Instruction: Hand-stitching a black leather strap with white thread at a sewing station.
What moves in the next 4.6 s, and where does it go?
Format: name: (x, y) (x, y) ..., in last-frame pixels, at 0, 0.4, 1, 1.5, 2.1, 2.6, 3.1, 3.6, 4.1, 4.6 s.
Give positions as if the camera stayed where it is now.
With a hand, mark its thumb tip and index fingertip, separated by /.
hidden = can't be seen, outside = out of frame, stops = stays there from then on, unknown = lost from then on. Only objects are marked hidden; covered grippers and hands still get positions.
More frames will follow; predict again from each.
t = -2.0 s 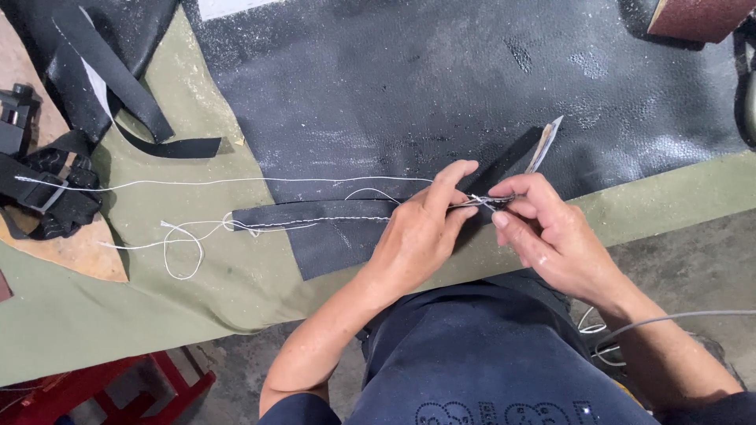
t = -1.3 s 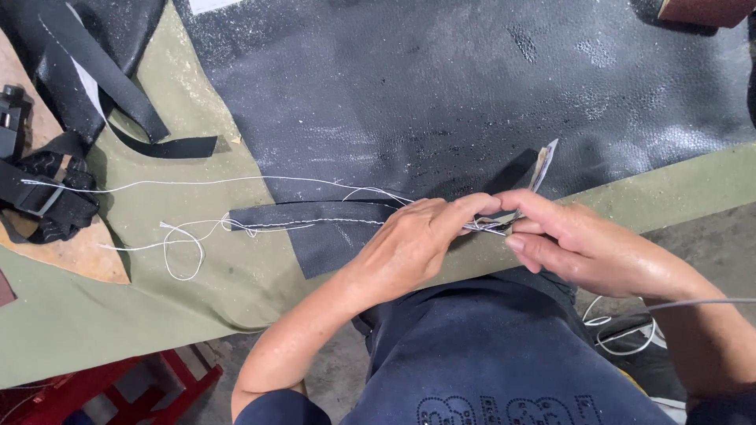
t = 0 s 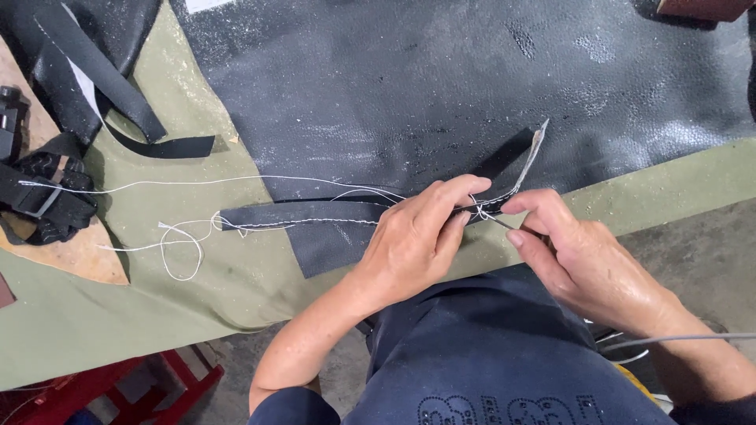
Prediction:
black leather strap with white stitching: (373, 216) (374, 218) (376, 217) (375, 216) (343, 202) (362, 208) (437, 215) (419, 206) (402, 198) (447, 212)
white thread: (337, 184) (338, 185) (340, 184) (341, 184) (443, 185) (527, 186) (332, 194) (403, 155) (382, 177) (383, 177)
metal stitching awl: (502, 224) (503, 222) (504, 221) (520, 205) (607, 215) (687, 224) (543, 214) (559, 207) (546, 192) (543, 212)
left hand: (459, 213)/(482, 184) (462, 217)/(477, 177) (463, 217)/(479, 178) (461, 215)/(475, 177) (423, 188)/(441, 156) (441, 204)/(461, 187) (422, 198)/(430, 175) (388, 152)/(389, 155) (497, 248)/(483, 187) (396, 212)/(431, 246)
right hand: (517, 243)/(512, 212) (517, 241)/(521, 221) (516, 238)/(520, 220) (531, 223)/(536, 209) unknown

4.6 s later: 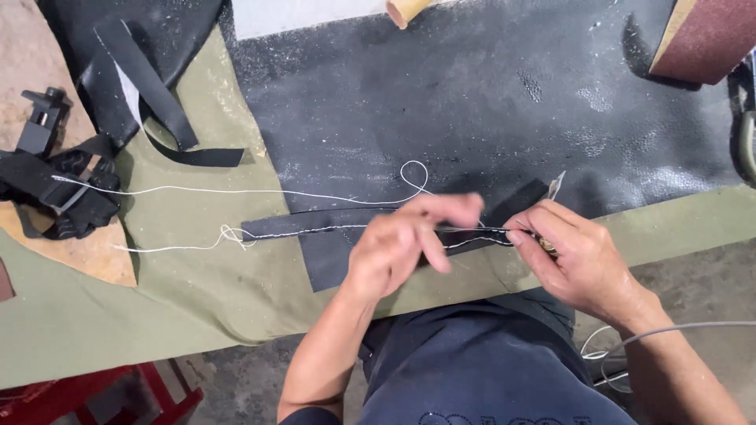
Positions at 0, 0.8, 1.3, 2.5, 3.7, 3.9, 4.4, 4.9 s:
black leather strap with white stitching: (455, 237) (445, 240) (463, 247) (415, 219) (428, 225) (434, 227) (429, 224) (424, 223)
white thread: (402, 199) (459, 222) (466, 236) (320, 176) (390, 122) (392, 136) (392, 233) (339, 269)
metal stitching awl: (543, 242) (532, 244) (536, 245) (518, 197) (506, 202) (506, 201) (505, 196) (500, 190)
left hand: (416, 230)/(444, 263) (461, 207)/(416, 216) (465, 232)/(449, 261) (130, 143)/(126, 119) (378, 133)/(384, 129) (429, 203)/(443, 187) (336, 258)/(346, 227) (111, 399)/(81, 396)
right hand: (516, 232)/(513, 237) (521, 241)/(516, 237) (511, 234)/(508, 235) (509, 202)/(508, 204) (502, 207)/(506, 211) (501, 205)/(504, 209) stops

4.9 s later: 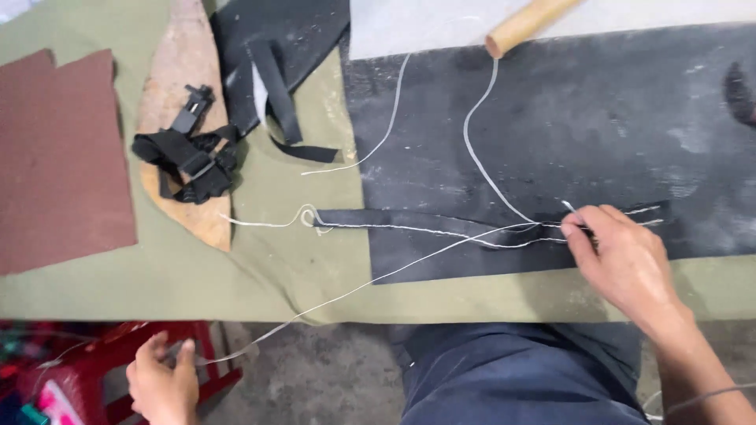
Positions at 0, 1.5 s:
black leather strap with white stitching: (490, 236) (534, 191)
white thread: (396, 272) (462, 142)
metal stitching awl: (575, 214) (614, 216)
left hand: (197, 337)/(176, 328) (528, 195)/(509, 202)
right hand: (573, 230)/(572, 233) (643, 234)/(613, 187)

